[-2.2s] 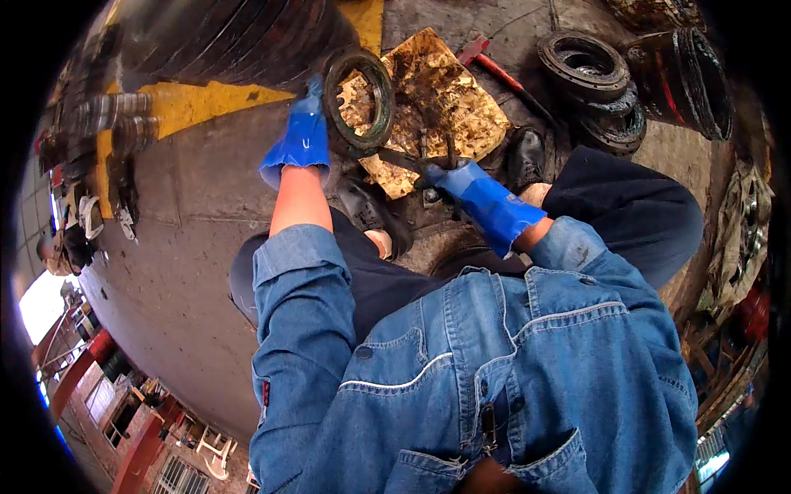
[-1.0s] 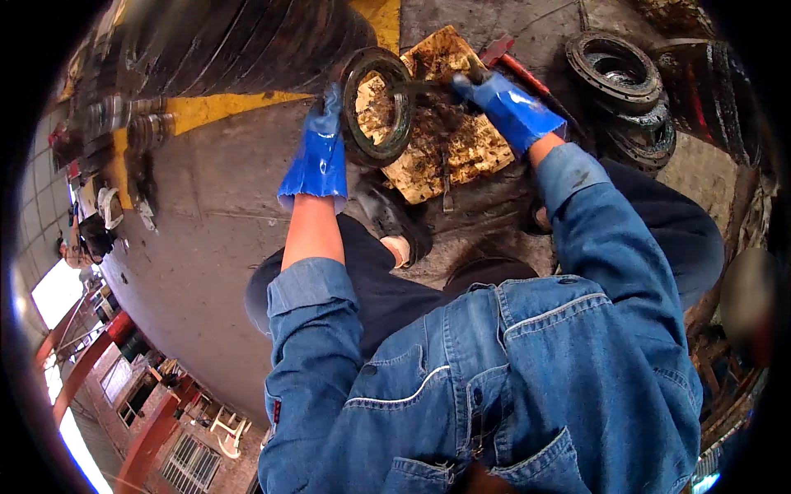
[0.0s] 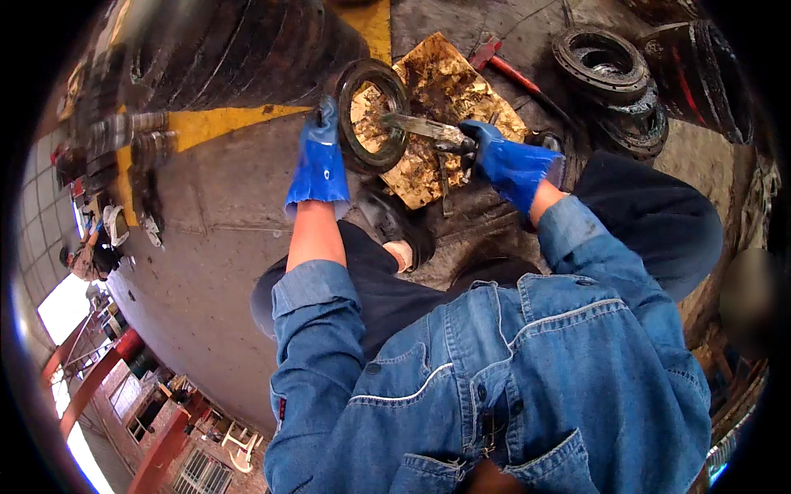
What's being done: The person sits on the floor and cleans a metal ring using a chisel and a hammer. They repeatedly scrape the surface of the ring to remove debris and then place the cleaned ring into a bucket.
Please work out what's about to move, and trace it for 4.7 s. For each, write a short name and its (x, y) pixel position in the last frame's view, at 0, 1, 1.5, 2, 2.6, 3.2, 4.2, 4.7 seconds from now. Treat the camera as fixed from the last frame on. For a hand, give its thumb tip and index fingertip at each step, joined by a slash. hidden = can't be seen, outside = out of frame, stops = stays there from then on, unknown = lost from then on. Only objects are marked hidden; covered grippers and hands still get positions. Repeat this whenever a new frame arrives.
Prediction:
dark metal flange ring: (371, 115) (365, 119) (367, 117) (367, 118) (371, 116) (368, 118) (392, 134) (357, 104)
flat metal scraper with T-handle: (426, 128) (438, 116) (430, 83) (415, 85) (446, 132) hidden (729, 150) (717, 190)
left hand: (317, 110)/(324, 106) (325, 102)/(330, 100) (327, 106)/(330, 98) (327, 103)/(329, 96) (326, 97)/(331, 96) (352, 91)/(361, 91) (363, 116)/(382, 127) (344, 103)/(338, 96)
right hand: (452, 121)/(447, 129) (475, 96)/(477, 106) (468, 70)/(456, 71) (441, 73)/(446, 80) (437, 142)/(442, 133) unknown

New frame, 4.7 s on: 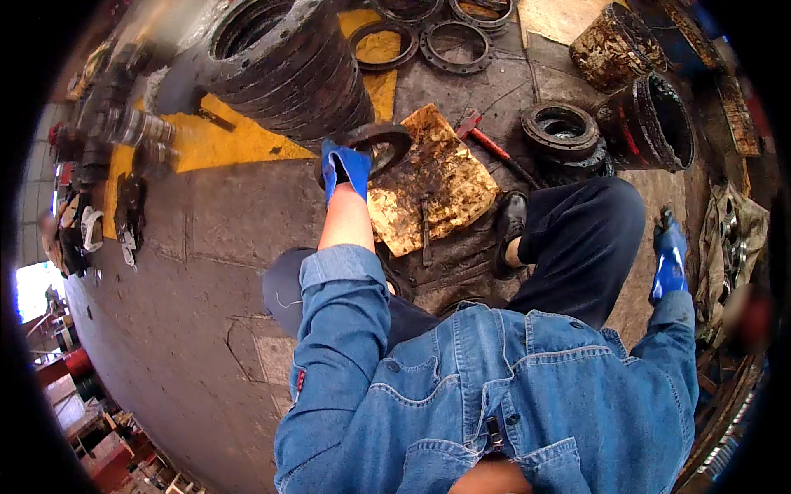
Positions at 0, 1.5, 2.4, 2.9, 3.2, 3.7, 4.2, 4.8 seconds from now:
flat metal scraper with T-handle: (666, 216) (433, 145) (437, 152) stops
red hammer: (488, 143) (488, 143) (481, 141) (482, 139) (477, 138) (452, 95) (397, 133) (406, 144)
steel chisel: (425, 230) (420, 207) (357, 148) (358, 144) (360, 142) (360, 141) hidden hidden
left hand: (363, 146)/(357, 140) (424, 206)/(415, 209) (366, 152)/(360, 142) (366, 150)/(362, 139) (371, 145)/(365, 134) (374, 138)/(373, 133) (363, 139)/(368, 131) (375, 133)/(383, 129)
right hand: (666, 223)/(674, 214) (466, 177)/(458, 167) (502, 152)/(501, 149) (498, 150)/(499, 145) (487, 149)/(493, 144) (454, 113)/(461, 123) (409, 144)/(408, 144) (423, 147)/(420, 152)

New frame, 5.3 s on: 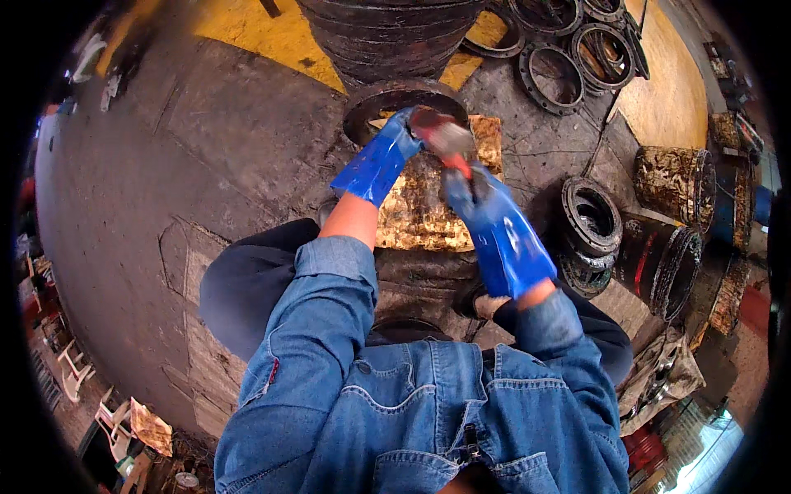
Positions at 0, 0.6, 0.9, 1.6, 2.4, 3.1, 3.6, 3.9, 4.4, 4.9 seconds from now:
red hammer: (454, 158) (436, 155) (521, 161) (525, 162) hidden hidden hidden hidden hidden (475, 169)
steel chisel: hidden hidden (456, 156) (455, 165) (422, 127) (420, 133) (435, 131) stops
left hand: (426, 106)/(437, 108) (427, 124)/(439, 126) (456, 139)/(459, 143) (460, 154)/(462, 156) (420, 102)/(434, 103) (421, 110)/(437, 113) (424, 111)/(436, 115) (430, 110)/(441, 112) (441, 113)/(451, 115) (424, 113)/(437, 116)
right hand: (460, 169)/(468, 169) (455, 173)/(465, 180) (523, 181)/(515, 189) (522, 185)/(512, 188) unknown

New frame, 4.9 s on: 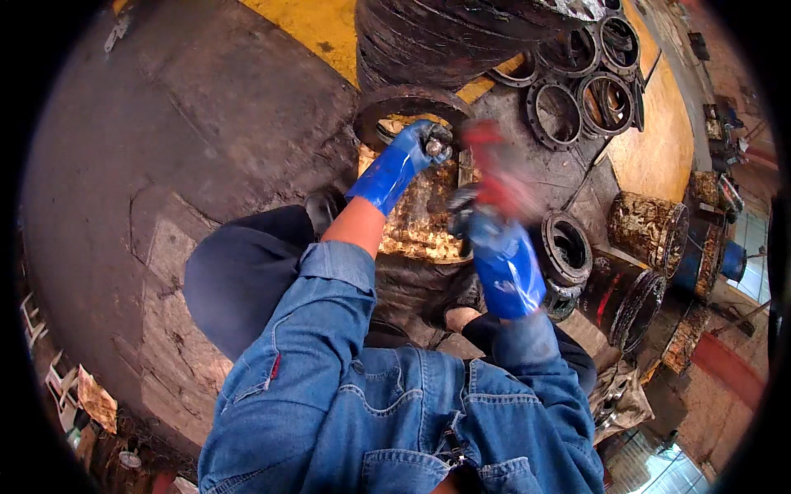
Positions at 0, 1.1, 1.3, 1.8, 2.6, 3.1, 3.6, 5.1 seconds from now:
flat metal scraper with T-handle: (466, 186) (466, 186) (466, 186) (466, 186) (468, 205) (442, 206) (493, 158) (496, 167)
red hammer: (496, 191) (526, 201) (521, 186) (527, 212) stops
steel chisel: (434, 147) (464, 180) (421, 191) (390, 225) (406, 235) stops
left hand: (425, 121)/(437, 126) (467, 169)/(471, 165) (430, 200)/(431, 193) (435, 247)/(426, 244) (458, 235)/(451, 216) (464, 210)/(451, 183) (460, 81)/(415, 50) (425, 76)/(397, 54)
right hand: (473, 204)/(470, 192) (519, 212)/(527, 214) (508, 208)/(517, 199) (475, 224)/(476, 226) (498, 229)/(499, 219) (472, 236)/(474, 223) (525, 197)/(521, 177) (507, 202)/(504, 194)

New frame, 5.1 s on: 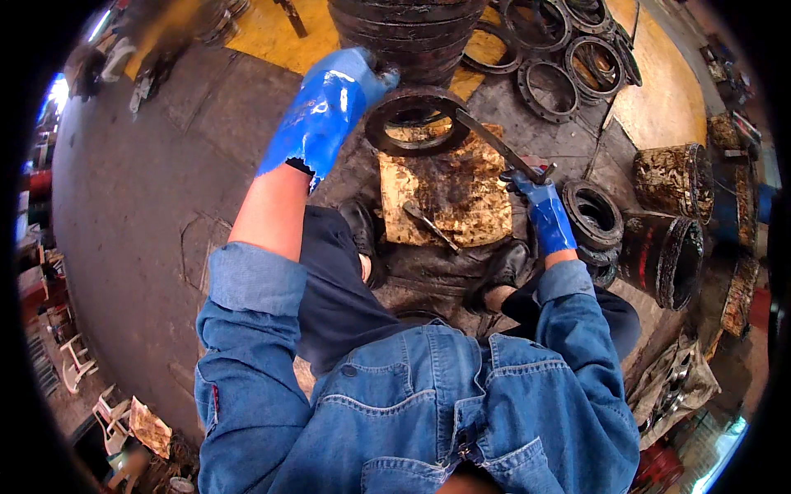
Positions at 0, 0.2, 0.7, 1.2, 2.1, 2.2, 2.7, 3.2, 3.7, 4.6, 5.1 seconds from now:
dark metal flange ring: (418, 121) (418, 121) (418, 121) (418, 121) (418, 121) (418, 121) (418, 121) (418, 121) (418, 121) (421, 127) (437, 127)
flat metal scraper with T-handle: (499, 146) (495, 144) (500, 144) (488, 142) (441, 133) (426, 140) (484, 132) (438, 123) (527, 128) (667, 288) (675, 313)
left hand: (390, 73)/(367, 64) (390, 77)/(371, 69) (394, 73)/(375, 73) (396, 77)/(381, 69) (395, 75)/(379, 68) (395, 75)/(379, 67) (398, 73)/(378, 69) (385, 73)/(364, 65) (403, 74)/(385, 65) (424, 112)/(410, 101) (444, 126)/(434, 125)
right hand: (515, 173)/(512, 168) (513, 171)/(508, 165) (514, 170)/(511, 163) (506, 167)/(503, 163) (464, 154)/(466, 143) (451, 156)/(454, 144) (504, 160)/(501, 154) (456, 140)/(457, 133) (565, 149)/(563, 145) (656, 304)/(657, 302) (669, 309)/(670, 305)

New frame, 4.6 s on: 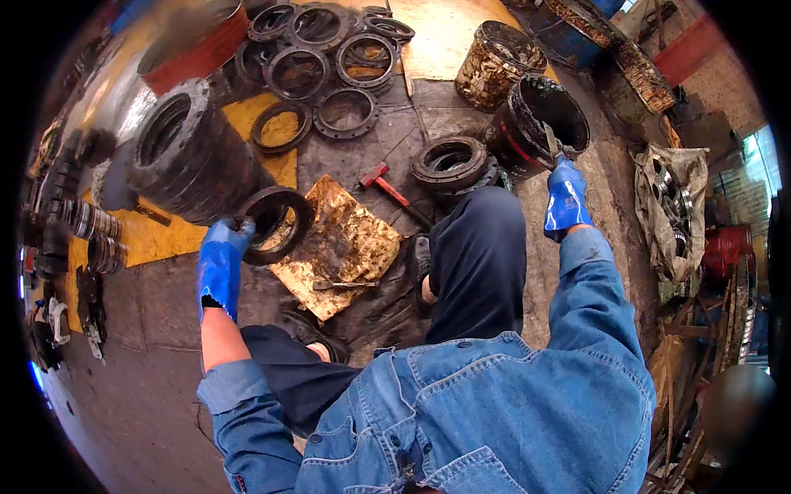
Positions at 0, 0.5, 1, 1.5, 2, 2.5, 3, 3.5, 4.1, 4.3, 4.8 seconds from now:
dark metal flange ring: (272, 226) (278, 217) (277, 220) (272, 227) (279, 236) (287, 237) (285, 238) (270, 259) (294, 281) (300, 269) (293, 250)
flat metal scraper with T-handle: (552, 142) (581, 150) (557, 148) (530, 189) (377, 153) (309, 241) (323, 229) (322, 243) (341, 241) (350, 243) (342, 235)
left hand: (248, 220)/(240, 220) (263, 218)/(264, 222) (267, 216)/(258, 207) (276, 197)/(269, 196) (262, 227)/(270, 225) (286, 254)/(271, 244) (263, 246)/(267, 247) (240, 262)/(250, 260) (262, 287)/(273, 292) (283, 260)/(285, 267) (272, 228)/(267, 228)
right hand: (561, 162)/(563, 160) (575, 152)/(574, 149) (566, 181)/(554, 173) (559, 210)/(544, 209) (380, 163)/(378, 162) (327, 272)/(326, 249) (324, 251)/(327, 246) (328, 255)/(330, 250) (355, 235)/(360, 243) (365, 234)/(374, 246) (372, 247)/(361, 242)

